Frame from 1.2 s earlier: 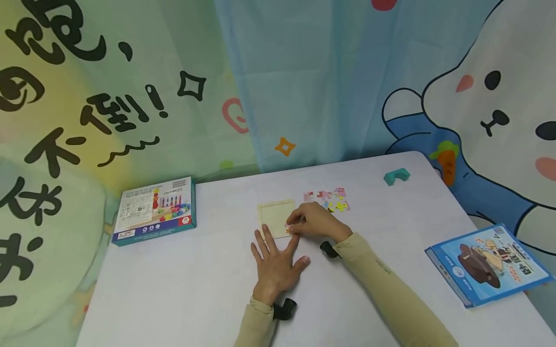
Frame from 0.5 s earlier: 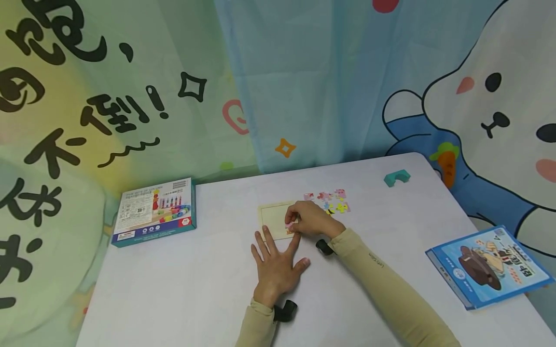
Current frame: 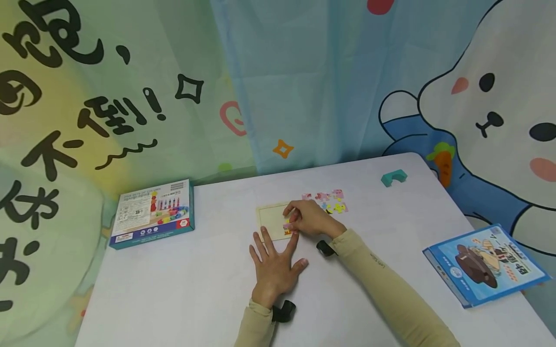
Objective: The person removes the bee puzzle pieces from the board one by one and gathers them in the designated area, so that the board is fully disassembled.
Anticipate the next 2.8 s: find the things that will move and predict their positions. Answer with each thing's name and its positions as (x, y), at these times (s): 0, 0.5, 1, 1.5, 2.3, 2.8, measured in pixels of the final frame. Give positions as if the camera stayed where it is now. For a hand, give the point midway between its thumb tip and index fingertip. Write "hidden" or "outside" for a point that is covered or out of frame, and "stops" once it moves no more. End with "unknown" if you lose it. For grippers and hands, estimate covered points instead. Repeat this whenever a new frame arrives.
pink and yellow corner puzzle piece: (288, 229) (320, 210) (347, 221) stops
right hand: (292, 220) (325, 208) (352, 213) (351, 216) (353, 220) (354, 220)

